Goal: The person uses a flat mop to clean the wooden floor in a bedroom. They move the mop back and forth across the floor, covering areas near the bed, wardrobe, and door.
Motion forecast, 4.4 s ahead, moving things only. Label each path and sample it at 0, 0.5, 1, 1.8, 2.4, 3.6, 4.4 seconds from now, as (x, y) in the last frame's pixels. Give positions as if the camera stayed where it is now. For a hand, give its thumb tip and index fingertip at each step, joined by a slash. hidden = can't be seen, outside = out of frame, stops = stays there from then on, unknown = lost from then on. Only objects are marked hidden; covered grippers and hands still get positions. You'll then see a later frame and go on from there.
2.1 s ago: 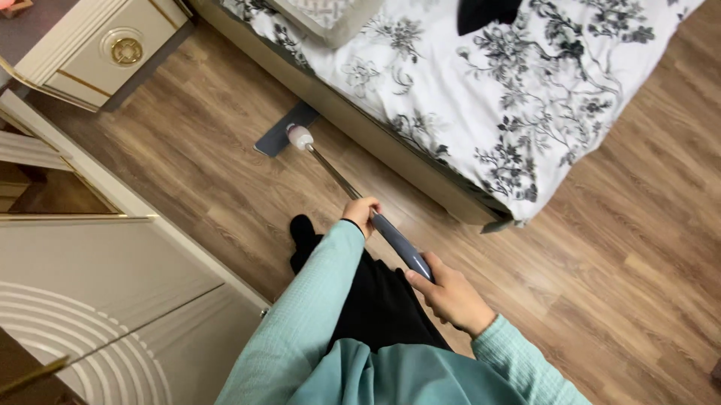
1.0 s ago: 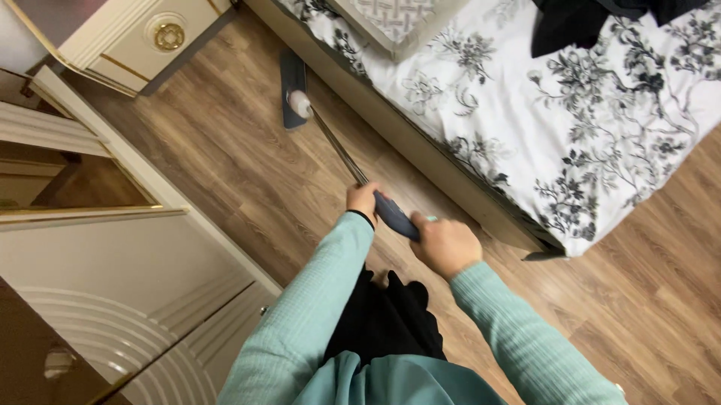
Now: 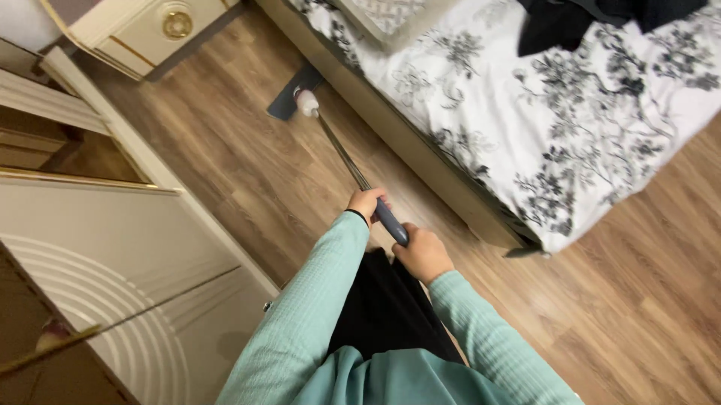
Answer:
gray flat spray mop: (344, 154) (412, 223) (345, 160) (265, 94) (217, 72) (329, 210) (190, 147)
left hand: (390, 196)/(381, 194) (479, 253)/(469, 254) (403, 183)/(391, 187) (330, 125)/(325, 130) (269, 107)/(265, 106) (391, 227)/(385, 228) (246, 179)/(246, 182)
right hand: (394, 247)/(401, 233) (532, 341)/(525, 336) (433, 240)/(437, 225) (335, 164)/(353, 162) (256, 149)/(269, 138) (408, 297)/(413, 292) (241, 227)/(243, 216)

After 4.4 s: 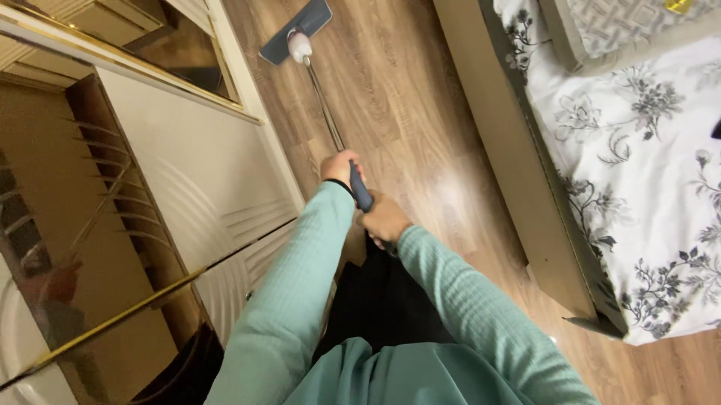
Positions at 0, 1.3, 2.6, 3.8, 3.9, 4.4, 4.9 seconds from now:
gray flat spray mop: (326, 109) (436, 250) (333, 109) (439, 316) (443, 328) (389, 267) (321, 184)
left hand: (360, 157)/(358, 159) (467, 272)/(470, 279) (369, 139)/(371, 148) (478, 296)/(475, 296) (484, 305)/(479, 312) (431, 278)/(428, 282) (362, 224)/(363, 230)
right hand: (358, 221)/(357, 205) (513, 332)/(501, 312) (381, 160)/(383, 171) outside outside (466, 380)/(477, 394) (335, 298)/(340, 252)

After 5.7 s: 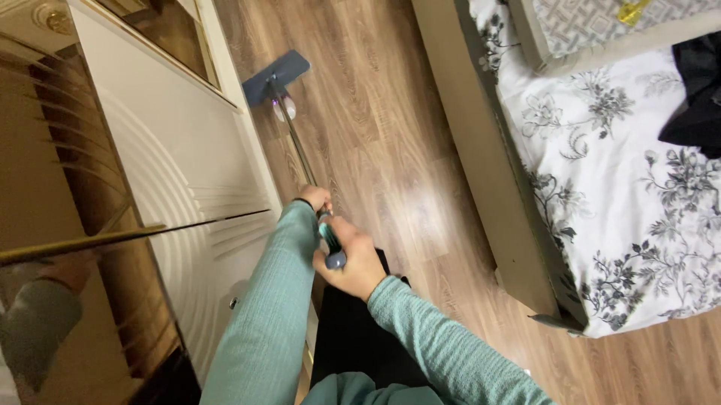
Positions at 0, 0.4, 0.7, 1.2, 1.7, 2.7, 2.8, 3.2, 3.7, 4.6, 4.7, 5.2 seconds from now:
gray flat spray mop: (301, 154) (358, 236) (394, 287) (412, 311) (355, 216) (337, 182) (352, 206) (435, 310) (442, 303) (381, 141) (382, 140) (426, 166)
left hand: (333, 203)/(336, 208) (376, 265)/(376, 272) (403, 295)/(405, 303) (428, 316)/(418, 325) (376, 244)/(372, 249) (367, 221)/(370, 229) (380, 239)/(382, 248) (444, 319)/(447, 326) (442, 318)/(441, 322) (384, 180)/(382, 187) (386, 174)/(387, 183) (420, 176)/(410, 183)
right hand: (314, 252)/(319, 232) (388, 359)/(402, 351) outside outside (384, 321)/(390, 311) (344, 296)/(364, 305) (367, 329)/(389, 341) outside outside (390, 219)/(399, 239) (390, 215)/(400, 234) (573, 281)/(564, 300)

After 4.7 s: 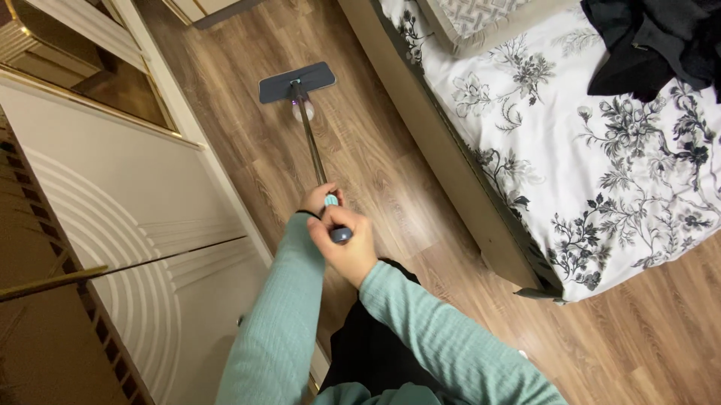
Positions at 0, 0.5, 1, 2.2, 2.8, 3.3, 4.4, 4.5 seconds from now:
gray flat spray mop: (313, 151) (340, 167) (333, 149) (374, 162) (460, 240) (393, 130) (385, 120) (399, 142)
left hand: (339, 183)/(343, 191) (361, 178)/(351, 186) (360, 183)/(361, 190) (433, 246)/(401, 217) (540, 338)/(510, 309) (442, 213)/(420, 192) (424, 176)/(407, 173) (441, 196)/(424, 190)
right hand: (309, 220)/(324, 236) (453, 249)/(448, 269) (372, 283)/(391, 276) (420, 276)/(429, 269) (516, 365)/(516, 346) (425, 241)/(433, 227) (407, 233)/(417, 236) (428, 263)/(438, 272)

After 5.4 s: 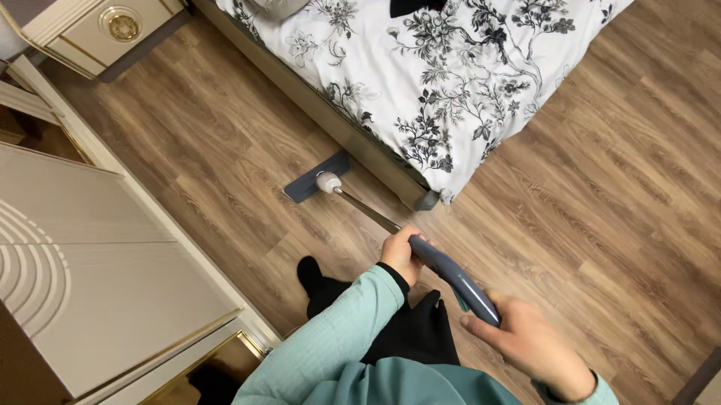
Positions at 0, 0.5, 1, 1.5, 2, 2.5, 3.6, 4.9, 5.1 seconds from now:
gray flat spray mop: (371, 211) (357, 209) (325, 178) (260, 126) (231, 110) (290, 199) (206, 156) (187, 169) (226, 195)
left hand: (418, 232)/(416, 237) (409, 236)/(405, 240) (381, 208)/(380, 214) (306, 154)/(305, 157) (272, 133)/(270, 133) (346, 215)/(344, 219) (261, 176)/(263, 179) (235, 209)/(239, 191) (284, 234)/(291, 217)
right hand: (460, 319)/(479, 328) (448, 319)/(456, 309) (423, 272)/(427, 264) (309, 194)/(312, 177) (269, 143)/(277, 144) (359, 230)/(362, 233) (282, 200)/(275, 187) (231, 224)/(255, 228) (290, 251)/(305, 251)

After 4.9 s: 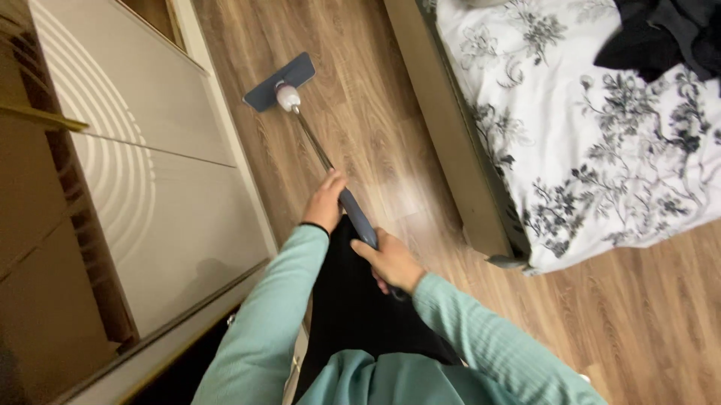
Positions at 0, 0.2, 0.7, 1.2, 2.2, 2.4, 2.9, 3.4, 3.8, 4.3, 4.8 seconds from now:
gray flat spray mop: (317, 146) (349, 196) (348, 185) (266, 97) (263, 157) (289, 200) (344, 286) (329, 287) (296, 238) (304, 248) (371, 324)
left hand: (335, 198)/(347, 182) (376, 251)/(392, 239) (394, 230)/(401, 225) (300, 148)/(312, 139) (299, 185)/(298, 185) (324, 212)/(324, 213) (387, 289)/(390, 284) (358, 283)/(367, 292) (325, 255)/(329, 260) (341, 255)/(342, 256) (421, 333)/(419, 328)
right hand: (353, 243)/(366, 249) (411, 310)/(416, 307) (426, 283)/(437, 275) (293, 184)/(315, 188) (289, 268)/(294, 265) (326, 320)/(330, 313) outside outside (320, 333)/(333, 317) (328, 340)/(340, 325) outside

